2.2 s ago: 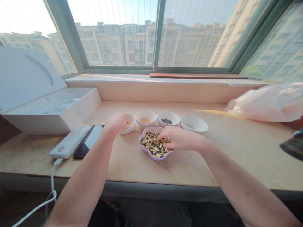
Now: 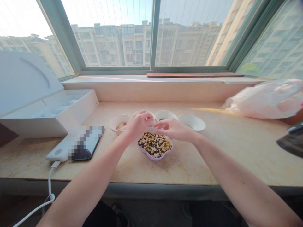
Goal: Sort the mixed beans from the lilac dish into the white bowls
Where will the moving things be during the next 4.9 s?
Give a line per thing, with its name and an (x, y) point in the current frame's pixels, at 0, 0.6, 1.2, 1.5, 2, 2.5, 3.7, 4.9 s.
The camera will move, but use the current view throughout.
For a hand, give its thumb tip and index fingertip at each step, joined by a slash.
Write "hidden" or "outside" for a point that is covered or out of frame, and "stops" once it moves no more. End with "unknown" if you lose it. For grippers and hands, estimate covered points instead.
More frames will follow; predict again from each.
pale bean: hidden (158, 140) (158, 123) (156, 124) hidden hidden hidden hidden
black bean: hidden hidden hidden hidden hidden (156, 140) (163, 117) hidden
left hand: (151, 119)/(153, 122) (141, 119)/(142, 124) (158, 124)/(159, 126) (157, 126)/(158, 128) (128, 119)/(130, 122) (125, 127)/(126, 127) (143, 121)/(146, 122) (155, 139)/(158, 142)
right hand: (154, 133)/(153, 133) (161, 141)/(157, 146) (155, 124)/(155, 125) (155, 126)/(157, 124) (158, 149)/(161, 144) (160, 141)/(154, 144) (164, 119)/(162, 120) (165, 119)/(163, 118)

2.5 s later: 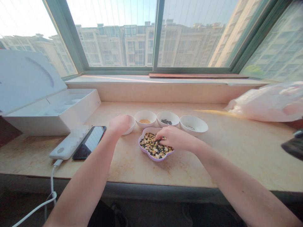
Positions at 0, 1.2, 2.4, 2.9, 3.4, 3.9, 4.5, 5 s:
black bean: (157, 141) (165, 118) hidden hidden hidden hidden hidden hidden
yellow soybean: hidden hidden hidden hidden hidden (152, 141) (150, 138) (156, 122)
left hand: (127, 127)/(128, 127) (145, 121)/(148, 123) (157, 140)/(160, 143) (145, 119)/(144, 123) (145, 119)/(145, 124) (146, 120)/(147, 123) (145, 118)/(147, 121) (159, 125)/(161, 124)
right hand: (162, 142)/(155, 145) (166, 119)/(163, 120) (167, 120)/(165, 119) (152, 154)/(147, 144) (155, 146)/(150, 146) (155, 144)/(149, 146) (154, 140)/(147, 142) (156, 122)/(157, 115)

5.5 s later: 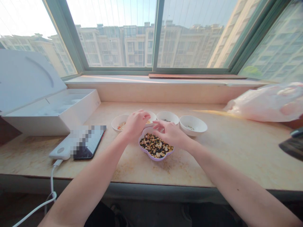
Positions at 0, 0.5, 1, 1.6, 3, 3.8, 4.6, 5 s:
black bean: hidden hidden hidden hidden hidden (160, 141) (162, 123) (167, 117)
left hand: (148, 117)/(149, 120) (147, 118)/(148, 120) (147, 119)/(149, 120) (148, 118)/(150, 121) (155, 146)/(157, 147) (159, 142)/(160, 145) (158, 124)/(160, 125) unknown
right hand: (153, 133)/(150, 125) (150, 141)/(146, 138) (152, 140)/(147, 140) (152, 127)/(151, 126) (189, 125)/(186, 125) (186, 119)/(185, 120) (157, 120)/(157, 127) (169, 117)/(164, 118)

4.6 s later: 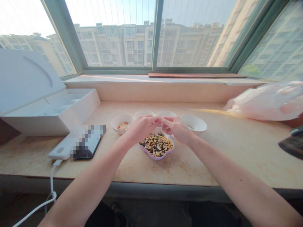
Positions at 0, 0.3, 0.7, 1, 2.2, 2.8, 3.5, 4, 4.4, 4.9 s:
black bean: (161, 122) (167, 117) hidden hidden hidden hidden hidden hidden hidden hidden
yellow soybean: hidden hidden hidden hidden hidden (150, 136) (156, 122) hidden hidden hidden
right hand: (157, 119)/(157, 127) (168, 117)/(164, 117) (169, 119)/(167, 117) (167, 118)/(165, 117) (152, 146)/(149, 149) (150, 137)/(152, 142) (157, 121)/(158, 134) (168, 146)/(162, 145) (165, 141)/(160, 144) (160, 138)/(157, 140)

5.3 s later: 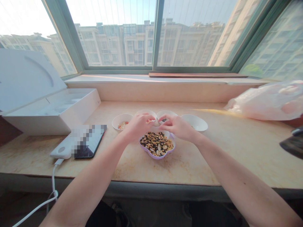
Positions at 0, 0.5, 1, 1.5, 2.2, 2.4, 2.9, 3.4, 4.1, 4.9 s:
yellow soybean: (158, 127) (156, 120) hidden hidden hidden hidden hidden hidden hidden hidden
yellow soybean: hidden hidden hidden (166, 147) (160, 139) (159, 137) (158, 127) (159, 121) hidden hidden
left hand: (153, 122)/(156, 123) (157, 122)/(158, 124) (143, 116)/(145, 120) (143, 117)/(144, 121) (144, 117)/(146, 119) (144, 117)/(146, 120) (153, 120)/(156, 121) (161, 123)/(162, 125) (143, 117)/(143, 122) (144, 117)/(145, 120)
right hand: (158, 128)/(156, 124) (157, 125)/(153, 122) (171, 147)/(166, 149) (169, 150)/(167, 152) (165, 140)/(160, 144) (164, 139)/(159, 142) (159, 130)/(156, 126) (157, 123)/(153, 119) (167, 149)/(168, 149) (164, 140)/(157, 141)

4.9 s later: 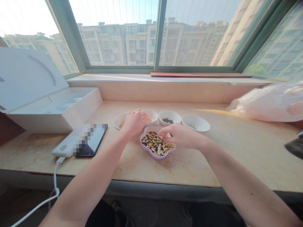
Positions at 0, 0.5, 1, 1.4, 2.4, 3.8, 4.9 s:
yellow soybean: (162, 139) (162, 137) (164, 123) (159, 119) hidden hidden hidden
left hand: (145, 116)/(146, 120) (153, 120)/(154, 123) (163, 127)/(162, 129) (162, 122)/(161, 125) (147, 117)/(148, 119) (159, 120)/(159, 122) (148, 118)/(150, 117)
right hand: (166, 140)/(158, 141) (161, 139)/(159, 135) (160, 125)/(164, 121) (159, 119)/(157, 118) (163, 143)/(158, 148) (158, 122)/(155, 120) (155, 154)/(154, 152)

